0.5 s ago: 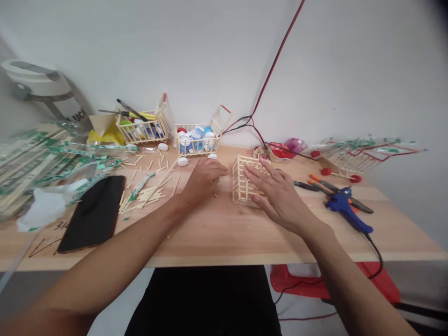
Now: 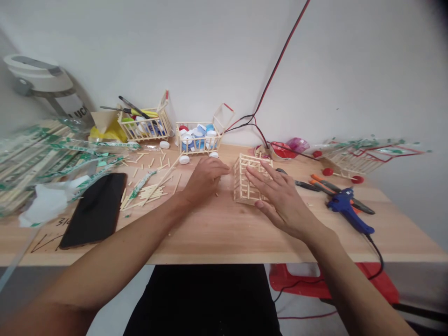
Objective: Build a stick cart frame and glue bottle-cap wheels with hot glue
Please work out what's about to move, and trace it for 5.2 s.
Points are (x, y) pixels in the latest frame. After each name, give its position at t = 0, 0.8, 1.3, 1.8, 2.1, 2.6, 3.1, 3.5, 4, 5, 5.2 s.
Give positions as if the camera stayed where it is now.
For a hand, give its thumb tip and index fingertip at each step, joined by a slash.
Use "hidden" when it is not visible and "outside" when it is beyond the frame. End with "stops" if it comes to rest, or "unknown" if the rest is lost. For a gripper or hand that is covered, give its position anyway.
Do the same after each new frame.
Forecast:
left hand: (221, 172)/(232, 174) (222, 173)/(231, 174) (220, 170)/(232, 172) (244, 193)/(260, 185) (247, 192)/(262, 179) (253, 189)/(266, 171) (252, 188)/(263, 172) (252, 183)/(269, 168) (251, 190)/(262, 176) (249, 189)/(260, 176) (248, 188)/(258, 176)
right hand: (254, 200)/(245, 174) (255, 222)/(244, 194) (263, 216)/(254, 184) (314, 146)/(287, 141) (304, 149)/(281, 148) (299, 149)/(276, 149) (293, 149)/(274, 151) (312, 175)/(282, 177) (310, 144)/(288, 151) (308, 148)/(284, 158) (336, 150)/(307, 164)

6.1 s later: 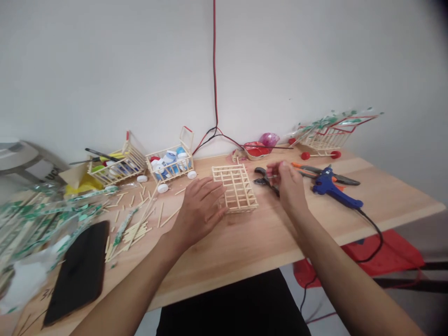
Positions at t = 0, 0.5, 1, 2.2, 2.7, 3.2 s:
right hand: (282, 159)/(269, 167) (259, 154)/(244, 156) (257, 155)/(239, 161) (249, 160)/(235, 164) (248, 161)/(236, 168) unknown

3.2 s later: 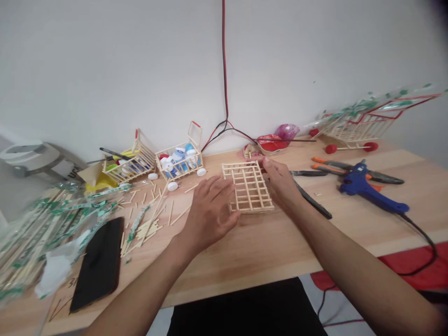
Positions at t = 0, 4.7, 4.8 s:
left hand: (237, 210)/(238, 187) (26, 267)/(35, 264) (48, 266)/(46, 265)

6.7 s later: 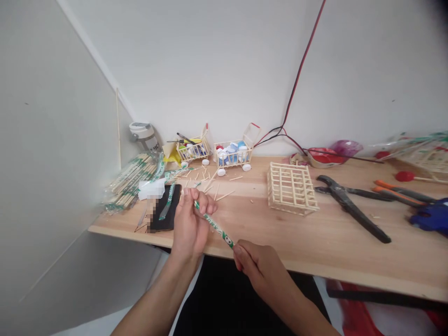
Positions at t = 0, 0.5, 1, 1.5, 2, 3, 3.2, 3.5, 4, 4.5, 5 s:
wooden chopstick: hidden (205, 193) (258, 241) (285, 247) (340, 254) (282, 231) (275, 229) (275, 230) (264, 235) (243, 206) (221, 191)
wooden chopstick: hidden (203, 196) (256, 239) (294, 242) (337, 245) (278, 230) (271, 228) (271, 228) (261, 234) (241, 206) (219, 192)
green-printed plastic chopstick wrapper: (214, 225) (228, 235) hidden hidden hidden hidden hidden hidden hidden hidden hidden
left hand: (191, 186)/(197, 201) (224, 208)/(234, 228) (258, 255)/(261, 279) (264, 272)/(257, 304) (182, 190)/(189, 200) (275, 253)/(275, 272) (272, 249)/(273, 270) (270, 258)/(270, 280) (249, 234)/(248, 257) (246, 180)/(243, 188) (221, 171)/(214, 181)
right hand: (236, 245)/(243, 272) (232, 235)/(234, 262) (264, 214)/(257, 231) (309, 209)/(301, 230) (382, 202)/(362, 218) (276, 221)/(274, 230) (263, 233)/(265, 249) (268, 228)/(266, 238) (257, 223)/(260, 241) (237, 207)/(243, 220) (248, 208)/(254, 224)

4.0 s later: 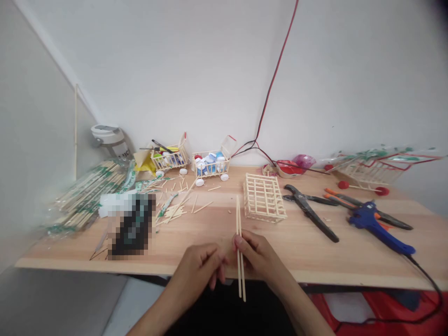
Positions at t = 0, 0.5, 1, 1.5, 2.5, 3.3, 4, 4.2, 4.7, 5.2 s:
wooden chopstick: (242, 248) (221, 220) (199, 205) (173, 229) (173, 229) (173, 229) (173, 229) (173, 229) (170, 232) (200, 226)
wooden chopstick: (239, 247) (219, 220) (197, 205) (175, 230) (175, 230) (175, 230) (175, 230) (175, 230) (172, 225) (193, 213)
blue and white bottle cap: hidden hidden hidden hidden hidden (212, 158) (217, 192) stops
left hand: (227, 250)/(226, 275) (224, 192)/(221, 200) (199, 183)/(192, 194) (240, 216)/(243, 214) (182, 170)/(185, 162) (213, 161)/(215, 156) (217, 196)/(221, 190) (206, 194)/(215, 186) (176, 221)/(180, 222) (196, 210)/(203, 205)
right hand: (234, 237)/(237, 255) (215, 220)/(221, 234) (226, 221)/(232, 238) (284, 185)/(264, 206) (192, 238)/(195, 248) (198, 238)/(203, 244) (200, 230)/(206, 242) (202, 229)/(206, 239) (199, 232)/(204, 242) (227, 236)/(220, 243)

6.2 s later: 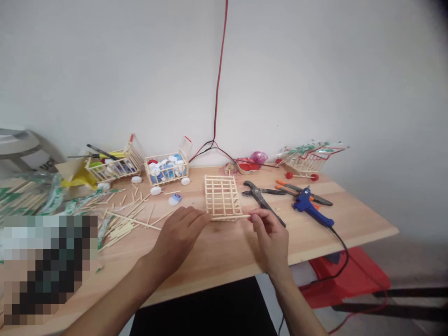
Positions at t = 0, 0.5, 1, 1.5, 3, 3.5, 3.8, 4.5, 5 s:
wooden chopstick: (221, 217) (221, 214) (222, 217) (220, 216) (221, 216) (224, 216) (225, 216) (226, 217) (227, 233)
left hand: (204, 222)/(212, 221) (200, 220)/(208, 217) (204, 219)/(208, 216) (203, 217)/(206, 216) (202, 216)/(204, 216) (202, 217)/(205, 218) (202, 218)/(205, 218) (203, 218)/(206, 219) (202, 232)/(204, 238)
right hand: (253, 214)/(250, 216) (252, 212)/(249, 214) (252, 213)/(249, 211) (248, 215)/(246, 213) (249, 216)/(248, 216) (251, 216)/(249, 216) (251, 215)/(249, 215) (252, 216)/(251, 216) (261, 226)/(262, 215)

